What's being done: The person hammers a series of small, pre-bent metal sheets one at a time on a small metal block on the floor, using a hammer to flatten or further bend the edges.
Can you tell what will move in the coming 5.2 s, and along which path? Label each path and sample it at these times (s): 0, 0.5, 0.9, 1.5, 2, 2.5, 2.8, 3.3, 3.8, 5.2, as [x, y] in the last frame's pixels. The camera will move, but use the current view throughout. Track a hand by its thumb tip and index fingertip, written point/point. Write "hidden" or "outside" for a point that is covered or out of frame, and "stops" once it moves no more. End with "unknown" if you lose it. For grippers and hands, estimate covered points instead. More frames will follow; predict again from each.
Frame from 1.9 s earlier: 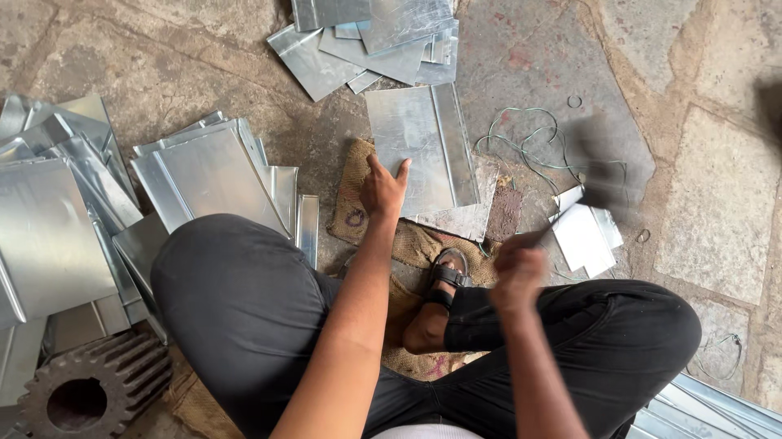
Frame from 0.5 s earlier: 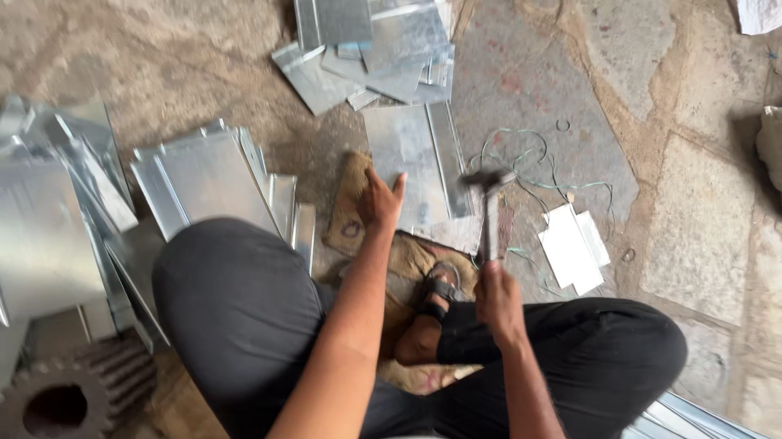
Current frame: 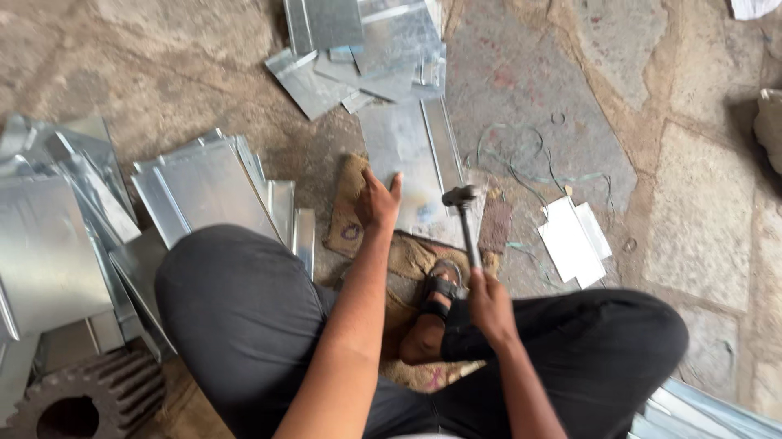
steel hammer: [467, 232] [462, 239] [489, 235] [525, 257] [495, 255] [532, 261] [525, 259] [487, 255] [466, 258] [707, 325]
galvanized metal sheet with folded edge: [412, 161] [410, 160] [419, 158] [408, 180] [420, 217] [421, 213] [417, 203] [429, 184] [433, 180] [452, 165]
left hand: [399, 170]/[364, 167] [399, 171]/[368, 171] [403, 170]/[369, 169] [387, 182]/[355, 161] [397, 200]/[389, 160] [469, 251]/[463, 212] [441, 236]/[462, 221] [387, 190]/[364, 189] [409, 170]/[379, 173] [423, 151]/[402, 147]
right hand: [478, 266]/[469, 284] [474, 269]/[467, 287] [475, 278]/[465, 293] [516, 287]/[499, 301] [499, 290]/[482, 306] [520, 289]/[504, 301] [516, 289]/[500, 300] [483, 291]/[473, 295] [462, 297]/[459, 306] [641, 331]/[603, 309]

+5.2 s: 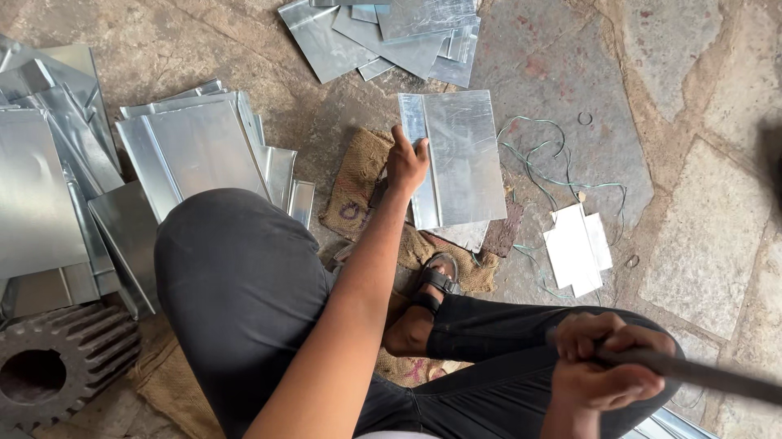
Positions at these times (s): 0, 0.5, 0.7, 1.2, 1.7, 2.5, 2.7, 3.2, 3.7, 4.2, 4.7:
steel hammer: [696, 373] [601, 223] [681, 330] [662, 239] [594, 205] [508, 243] [509, 226] [476, 242] [518, 255] [596, 282] [608, 318]
galvanized metal sheet with folded edge: [452, 159] [456, 152] [457, 155] [459, 155] [460, 153] [461, 147] [459, 153] [461, 147] [464, 143] [460, 149] [452, 152]
right hand: [628, 368]/[589, 337] [560, 295]/[538, 306] [556, 300]/[534, 291] [585, 288]/[550, 284] [559, 278]/[532, 288] [496, 274]/[484, 290] [509, 270]/[501, 291] [485, 279]/[477, 301] [501, 292]/[494, 300] [532, 305]/[518, 300] [547, 344]/[521, 327]

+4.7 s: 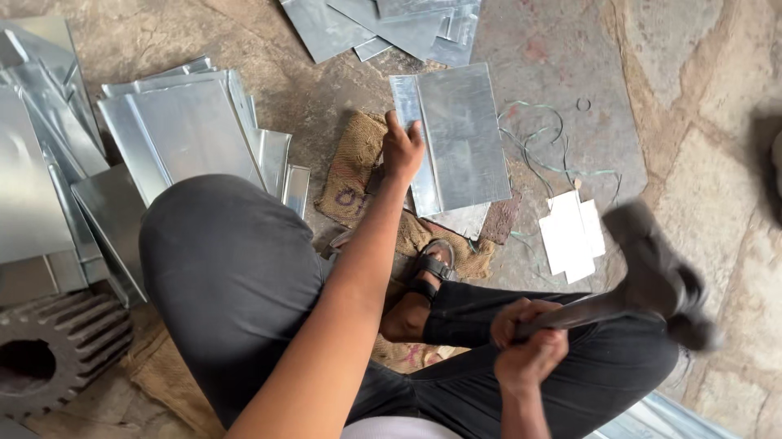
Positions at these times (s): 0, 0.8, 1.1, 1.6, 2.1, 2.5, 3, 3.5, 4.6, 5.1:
steel hammer: [605, 306] [473, 243] [532, 240] [487, 234] [471, 224] [479, 227] [453, 247] [483, 272] [483, 294] [488, 268]
galvanized metal sheet with folded edge: [450, 139] [450, 146] [445, 142] [446, 144] [443, 138] [444, 147] [443, 152] [428, 158] [428, 185] [423, 181]
left hand: [418, 122]/[396, 112] [413, 123]/[393, 114] [408, 128]/[390, 120] [411, 129]/[396, 120] [406, 127]/[388, 117] [408, 130]/[391, 122] [406, 133]/[389, 124] [391, 150]/[371, 143] [439, 211]/[437, 181] [437, 221]/[442, 160]
right hand: [545, 332]/[519, 315] [476, 282]/[464, 302] [507, 273]/[481, 278] [478, 271]/[464, 288] [470, 268]/[463, 280] [472, 264]/[462, 279] [464, 281]/[456, 297] [484, 292]/[468, 303] [488, 299]/[468, 310] [474, 298]/[458, 308]

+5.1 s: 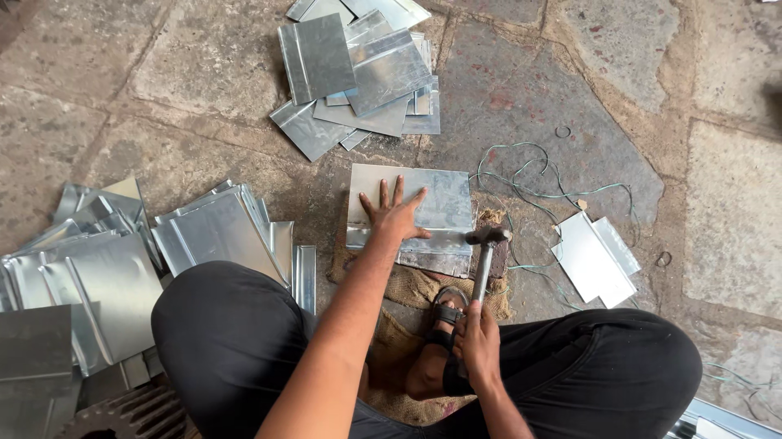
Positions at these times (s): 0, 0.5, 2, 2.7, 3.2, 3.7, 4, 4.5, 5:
steel hammer: [483, 271] [650, 392] [475, 248] [505, 233] [488, 243] [575, 236] [542, 206] [490, 239] [490, 274]
left hand: [431, 241]/[423, 187] [438, 231]/[426, 180] [435, 228]/[424, 175] [433, 225]/[423, 174] [432, 226]/[424, 177] [438, 225]/[425, 178] [438, 224]/[424, 177] [440, 222]/[424, 176] [414, 204]/[383, 155]
right hand: [475, 303]/[465, 316] [601, 374]/[581, 322] [490, 277]/[485, 292] [510, 273]/[500, 288] [491, 272]/[485, 280] [537, 269]/[519, 272] [536, 270]/[516, 280] [483, 278]/[482, 282] [468, 306]/[477, 315]

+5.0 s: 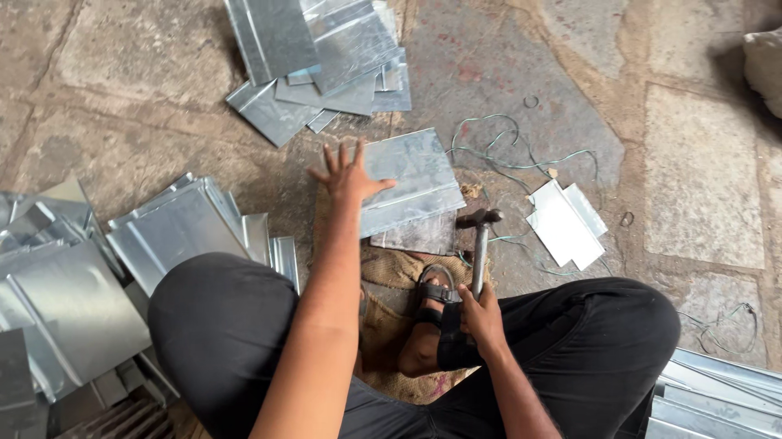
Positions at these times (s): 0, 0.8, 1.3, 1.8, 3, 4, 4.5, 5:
steel hammer: [479, 254] [669, 288] [467, 213] [453, 219] [443, 228] [459, 224] [449, 232] [448, 235]
galvanized metal sheet with folded edge: [397, 182] [393, 166] [396, 167] [389, 159] stops
left hand: [398, 188]/[362, 138] [376, 169]/[346, 176] [375, 162]/[348, 173] [373, 163]/[347, 175] [385, 167]/[351, 179] [383, 171]/[348, 181] stops
right hand: [460, 286]/[468, 294] [584, 334]/[555, 297] [469, 263]/[465, 271] [456, 250]/[457, 255] [454, 262]/[457, 262] [464, 266]/[462, 269] [461, 269]/[461, 278] [451, 271]/[456, 277]

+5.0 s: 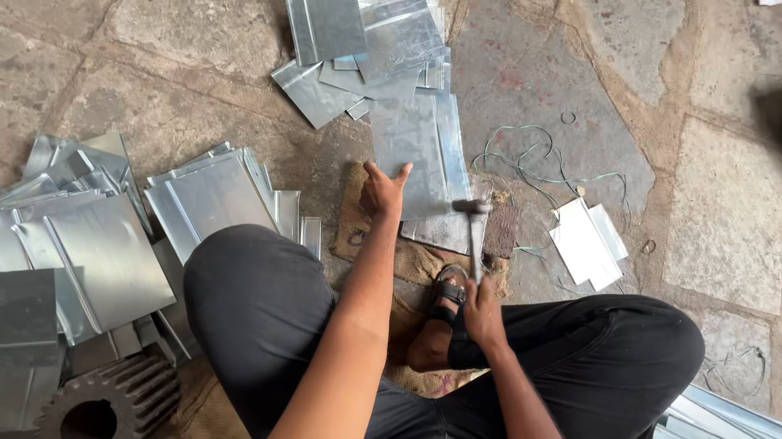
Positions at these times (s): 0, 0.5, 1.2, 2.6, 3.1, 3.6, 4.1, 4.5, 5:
steel hammer: [475, 241] [482, 239] [456, 245] [466, 197] [473, 226] [472, 245] [472, 240] [475, 237] [474, 222]
galvanized metal sheet with folded edge: [419, 156] [432, 181] [420, 184] [416, 202] [402, 187] [366, 176] outside outside outside
left hand: [412, 169]/[375, 174] [418, 181]/[380, 170] [412, 180]/[377, 176] [400, 209]/[361, 204] [384, 195]/[357, 205] [340, 201]/[339, 200] [373, 35]/[354, 50] [256, 131]/[226, 114] [256, 327]/[247, 325]
right hand: [475, 277]/[478, 283] [487, 265]/[487, 269] [464, 284]/[471, 287] [476, 252]/[467, 267] [471, 267]/[467, 284] [462, 280]/[465, 292] [464, 274]/[468, 287] [460, 275]/[461, 284] [455, 263]/[463, 260]

